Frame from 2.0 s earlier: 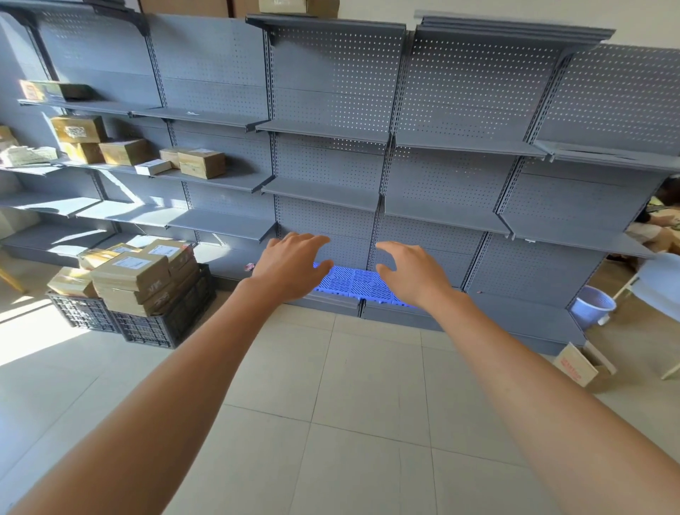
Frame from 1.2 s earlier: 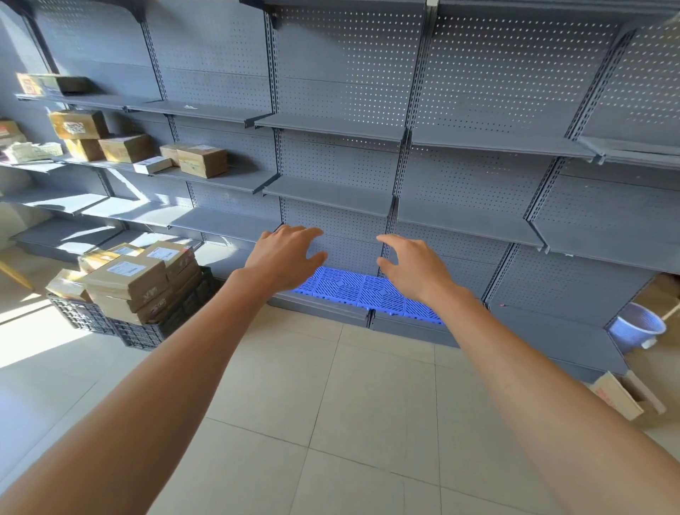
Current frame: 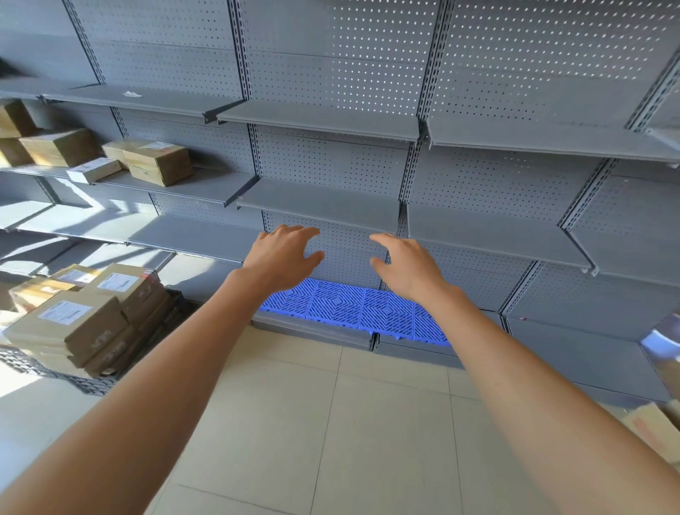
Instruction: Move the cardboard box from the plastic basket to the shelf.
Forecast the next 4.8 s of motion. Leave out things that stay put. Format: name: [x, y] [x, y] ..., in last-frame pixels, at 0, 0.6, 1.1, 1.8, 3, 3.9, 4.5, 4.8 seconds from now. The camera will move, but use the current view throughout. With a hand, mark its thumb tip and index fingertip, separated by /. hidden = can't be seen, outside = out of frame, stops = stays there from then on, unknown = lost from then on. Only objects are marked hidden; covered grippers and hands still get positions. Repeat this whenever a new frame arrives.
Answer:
left hand: [324, 251]/[317, 224] [370, 215]/[360, 191] [321, 189]/[313, 171] [301, 174]/[291, 164] [183, 178]/[175, 173] [119, 212]/[106, 210] [75, 233]/[64, 233] [57, 240]/[42, 242]
right hand: [375, 257]/[373, 233] [415, 216]/[411, 202] [355, 188]/[358, 179] [329, 172]/[331, 165] [204, 178]/[201, 171] [141, 201]/[129, 194] [97, 226]/[87, 220] [81, 232]/[71, 229]

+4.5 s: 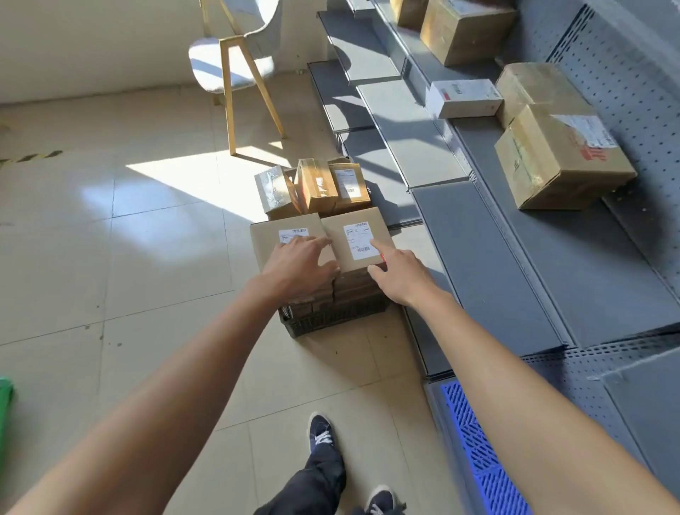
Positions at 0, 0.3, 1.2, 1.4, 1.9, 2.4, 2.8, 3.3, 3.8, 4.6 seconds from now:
plain cardboard box with white label: [287, 238] [287, 238] [287, 238] [287, 238] [293, 253] [291, 251] [295, 220] [349, 206] [382, 247] [417, 328]
left hand: [338, 261]/[332, 237] [315, 247]/[307, 226] [289, 254]/[280, 246] [284, 258]/[275, 249] [283, 262]/[267, 248] [285, 265]/[267, 242] [284, 236]/[268, 209] [327, 225]/[320, 190] [368, 281]/[357, 240] [397, 364]/[392, 320]
right hand: [369, 266]/[371, 238] [348, 252]/[348, 228] [329, 255]/[326, 237] [326, 256]/[326, 237] [311, 257]/[318, 237] [308, 262]/[313, 239] [307, 236]/[318, 209] [351, 233]/[376, 205] [396, 295]/[421, 257] [426, 385]/[454, 348]

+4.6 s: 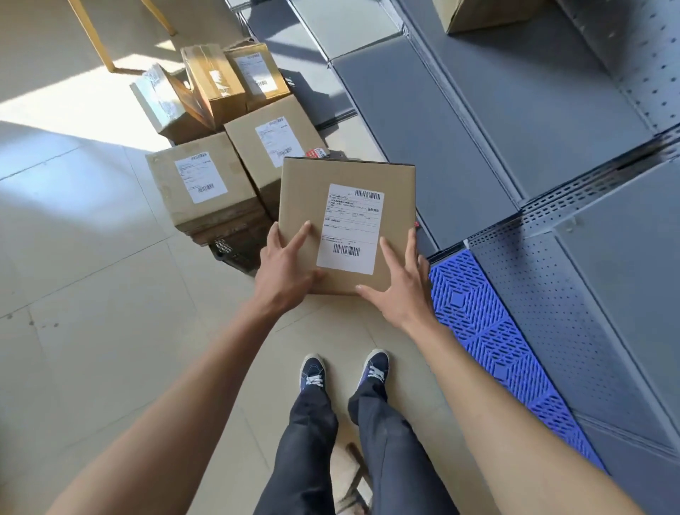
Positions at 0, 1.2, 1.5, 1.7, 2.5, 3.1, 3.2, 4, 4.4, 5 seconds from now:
plain cardboard box with white label: [346, 225] [486, 324] [476, 321] [467, 316] [457, 306] stops
left hand: [320, 271]/[305, 220] [448, 348]/[452, 309] [444, 342]/[449, 306] [439, 333]/[444, 303] [434, 307]/[440, 290] [433, 304]/[442, 297] [433, 302]/[442, 295] [433, 312]/[441, 299] [433, 312]/[440, 300] [431, 306]/[437, 295]
right hand: [358, 286]/[385, 237] [472, 370]/[505, 343] [464, 362]/[494, 339] [458, 354]/[484, 333] [449, 330]/[470, 317] [448, 329]/[469, 317] [448, 328]/[468, 317] [445, 326]/[464, 320] [446, 327]/[464, 321] [441, 323]/[462, 321]

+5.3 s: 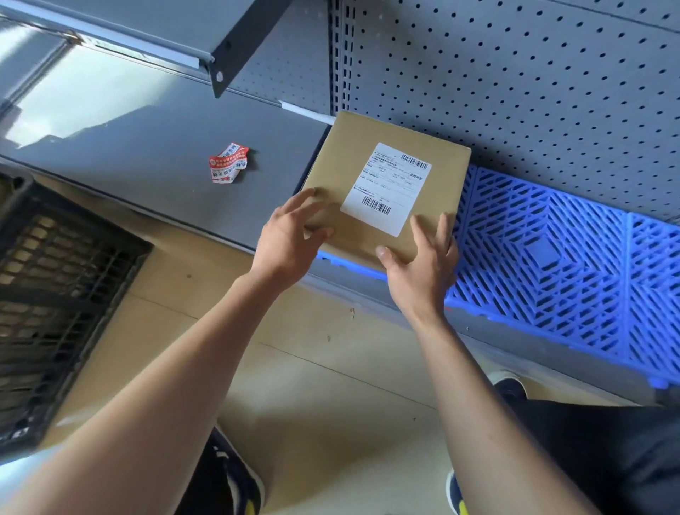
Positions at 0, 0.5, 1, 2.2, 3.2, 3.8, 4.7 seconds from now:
plain cardboard box with white label: [385, 190] [379, 186] [383, 181] [381, 204] stops
left hand: [328, 230]/[335, 204] [287, 225]/[320, 213] [321, 227]/[320, 219] [151, 277]/[147, 253] outside outside outside
right hand: [381, 249]/[412, 219] [383, 246]/[409, 213] [389, 248]/[412, 213] [247, 257]/[243, 235] outside outside outside

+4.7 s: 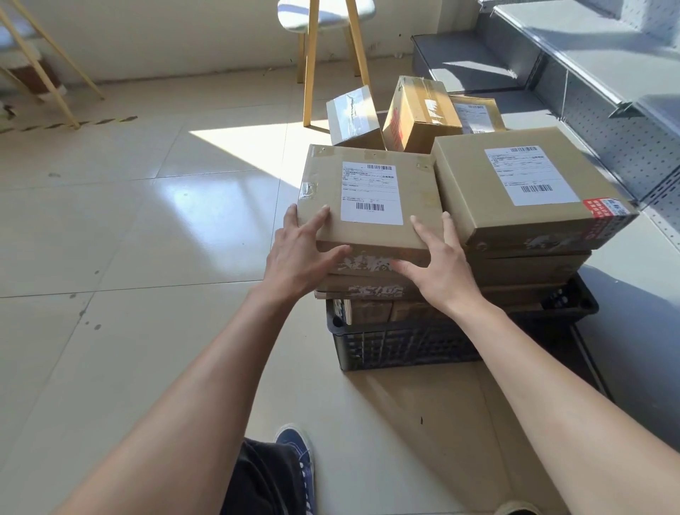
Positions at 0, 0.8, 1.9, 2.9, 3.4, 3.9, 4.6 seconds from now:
taped cardboard box with scuffed side: [368, 206] [383, 169] outside hidden hidden hidden outside
left hand: [350, 247]/[325, 203] [352, 230]/[325, 175] outside unknown
right hand: [394, 260]/[414, 216] [416, 241]/[445, 187] outside unknown

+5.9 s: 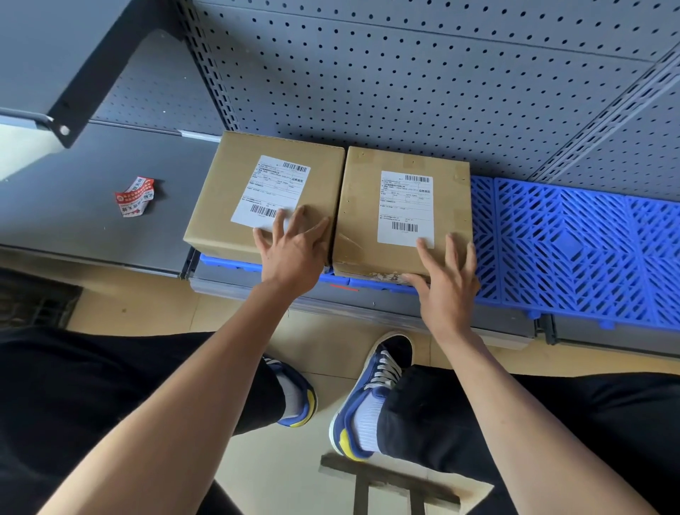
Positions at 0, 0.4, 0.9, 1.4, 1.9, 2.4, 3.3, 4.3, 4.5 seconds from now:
left hand: [319, 242]/[326, 220] [318, 244]/[326, 221] [315, 248]/[330, 223] [291, 234]/[286, 214] [114, 268]/[116, 251] outside outside outside outside
right hand: [406, 277]/[421, 244] [404, 277]/[420, 245] [395, 273]/[421, 241] [351, 242]/[352, 223] [164, 236]/[159, 209] outside outside outside outside

